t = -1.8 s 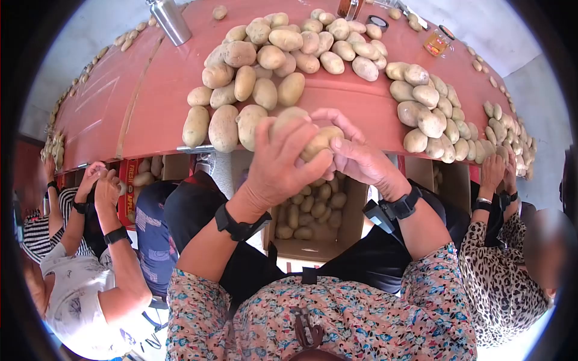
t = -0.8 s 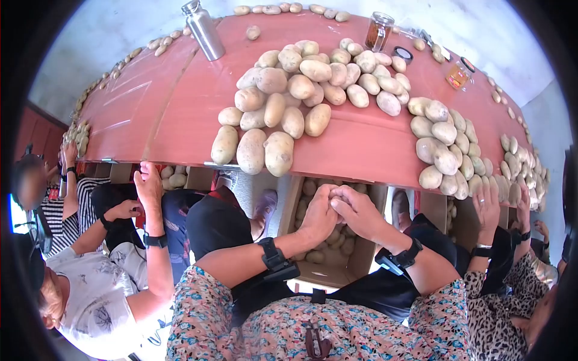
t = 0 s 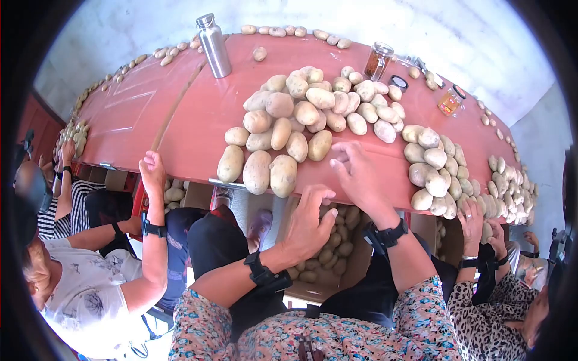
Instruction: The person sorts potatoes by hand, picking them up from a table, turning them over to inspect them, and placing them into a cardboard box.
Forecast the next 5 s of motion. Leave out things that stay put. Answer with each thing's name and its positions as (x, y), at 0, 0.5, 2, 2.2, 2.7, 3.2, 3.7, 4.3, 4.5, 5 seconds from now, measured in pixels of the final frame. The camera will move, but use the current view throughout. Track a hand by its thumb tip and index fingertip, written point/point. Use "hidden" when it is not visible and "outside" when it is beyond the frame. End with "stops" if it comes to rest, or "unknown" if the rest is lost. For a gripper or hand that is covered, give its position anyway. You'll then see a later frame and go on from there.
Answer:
tan oval potato: (320, 145) (318, 145) (336, 228) (322, 229) hidden hidden hidden hidden hidden hidden
beige oval potato: (297, 146) (297, 146) (297, 146) (297, 146) (308, 151) (329, 163) (331, 233) hidden hidden hidden
left hand: (331, 212)/(332, 194) (331, 213)/(332, 199) (334, 225)/(334, 227) (324, 226)/(318, 221) (337, 226)/(337, 222) (329, 215)/(333, 218) (321, 212)/(335, 224) (336, 219)/(338, 222) (335, 217)/(336, 220) (331, 206)/(336, 208)
right hand: (334, 163)/(336, 150) (314, 163)/(316, 134) (346, 190)/(349, 195) (348, 180)/(348, 179) (311, 164)/(311, 135) (330, 169)/(333, 151) (353, 194)/(355, 197) (342, 177)/(344, 173) (321, 173)/(323, 165) (317, 169)/(319, 161)

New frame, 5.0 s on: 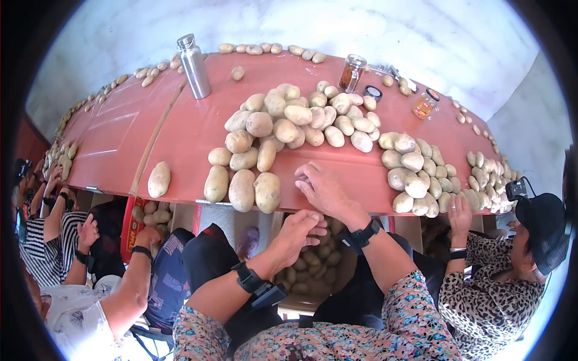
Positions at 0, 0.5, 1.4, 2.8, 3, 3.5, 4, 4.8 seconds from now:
pale oval potato: (334, 136) (334, 136) (334, 136) (335, 162) (336, 170) (318, 237) hidden hidden
pale pinkish potato: (361, 141) (359, 139) (361, 145) (346, 149) stops
left hand: (317, 217)/(322, 218) (333, 217)/(336, 221) (334, 220)/(336, 224) (337, 224)/(339, 228) (327, 215)/(335, 227) (313, 228)/(321, 235) (326, 237)/(328, 237) (324, 233)/(326, 236)
right hand: (300, 184)/(302, 175) (359, 134)/(370, 109) (361, 135)/(356, 140) (333, 173)/(340, 153) (335, 173)/(343, 163) (340, 184)/(338, 191) (365, 168)/(367, 165) (346, 165)/(353, 145)

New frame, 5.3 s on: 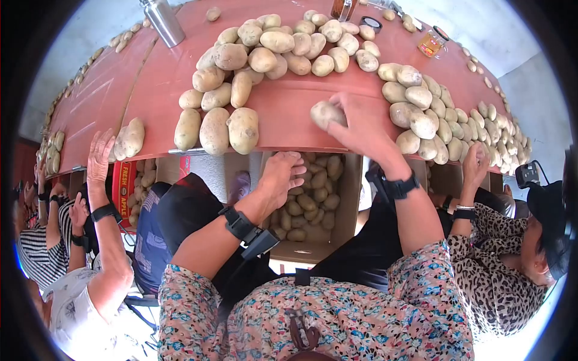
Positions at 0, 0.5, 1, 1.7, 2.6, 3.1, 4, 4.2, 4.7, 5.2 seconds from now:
pale pinkish potato: (327, 115) (322, 161) hidden hidden hidden hidden hidden hidden hidden hidden
small tan potato: (298, 63) (298, 63) (298, 63) (298, 63) (298, 63) (300, 73) (304, 91) (297, 93) (316, 113) (332, 169)
smooth tan potato: (262, 60) (262, 60) (262, 60) (262, 60) (262, 60) (258, 62) (268, 88) stops
left hand: (296, 155)/(300, 155) (308, 166)/(309, 166) (313, 162)/(315, 165) (291, 146)/(299, 152) (280, 151)/(287, 154) (268, 152)/(276, 156) (279, 163)/(284, 166) (283, 166)/(289, 168) (278, 160)/(282, 161) (273, 157)/(275, 156)
right hand: (330, 124)/(336, 104) (324, 169)/(331, 164) (314, 190)/(319, 181) (291, 132)/(292, 144) (268, 42)/(276, 21) (248, 67)/(268, 28) (280, 106)/(298, 81) (276, 114)/(289, 80) (289, 127)/(305, 105) (344, 170)/(327, 169)

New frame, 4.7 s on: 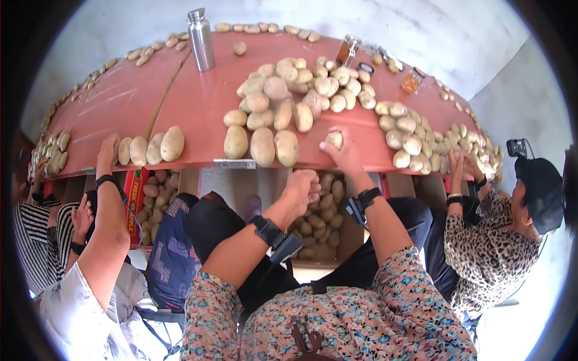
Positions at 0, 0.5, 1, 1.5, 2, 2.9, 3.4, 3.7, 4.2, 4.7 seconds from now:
small tan potato: (334, 140) (340, 189) hidden hidden hidden hidden hidden hidden hidden hidden
round pinkish-brown potato: (312, 104) (312, 104) (312, 104) (312, 104) (312, 104) (312, 104) (312, 104) (310, 103) (328, 141) (334, 203)
right hand: (322, 147)/(332, 131) (354, 186)/(338, 187) (323, 155)/(320, 156) (296, 123)/(315, 104) (303, 124)/(317, 110) (331, 194)/(334, 188) (312, 113)/(326, 100) (301, 105)/(317, 87) (335, 132)/(331, 130) (328, 204)/(331, 201)

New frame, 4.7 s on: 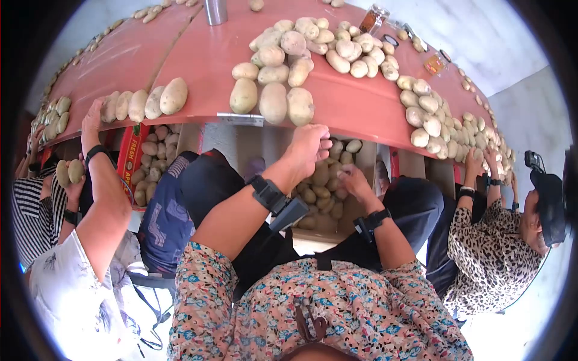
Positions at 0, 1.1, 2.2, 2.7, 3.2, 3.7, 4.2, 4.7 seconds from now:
large yellowish potato: (300, 106) (295, 101) (323, 101) (324, 108) (325, 106) (349, 94) stops
left hand: (326, 127)/(326, 129) (288, 116)/(301, 122) (287, 180)/(280, 167) (294, 172)/(282, 165) (294, 180)/(284, 182) (295, 176)/(285, 179) (287, 182)/(283, 181) (290, 184)/(285, 185)
right hand: (338, 173)/(340, 170) (293, 122)/(297, 90) (309, 122)/(321, 92) (315, 118)/(321, 100) (316, 119)/(325, 102) (357, 156)/(363, 153) (351, 181)/(354, 181) (353, 172)/(358, 170)

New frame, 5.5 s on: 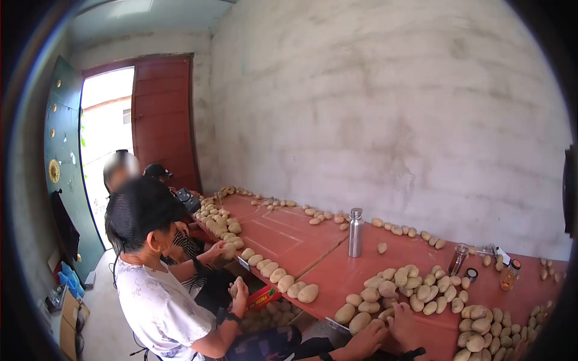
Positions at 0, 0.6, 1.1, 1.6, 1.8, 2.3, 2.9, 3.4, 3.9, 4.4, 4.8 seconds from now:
large yellowish potato: (386, 318) (369, 330) (375, 331) (385, 333) (386, 334) (388, 350) hidden hidden hidden hidden hidden
slender tan potato: (388, 316) (387, 318) (392, 322) (397, 330) (397, 331) (400, 348) hidden hidden hidden hidden hidden
left hand: (380, 342)/(388, 328) (381, 347)/(385, 331) (381, 341)/(370, 328) (383, 343)/(376, 327) (386, 341)/(380, 327) (384, 350)/(384, 341) outside/(377, 360) outside/(377, 360) (375, 334)/(379, 325) (357, 341)/(373, 321) (357, 331)/(372, 319)
right hand: (389, 320)/(395, 305) (387, 325)/(392, 315) (393, 328)/(394, 314) (397, 334)/(402, 323) (394, 338)/(401, 325) (401, 354)/(403, 341) outside outside outside stops

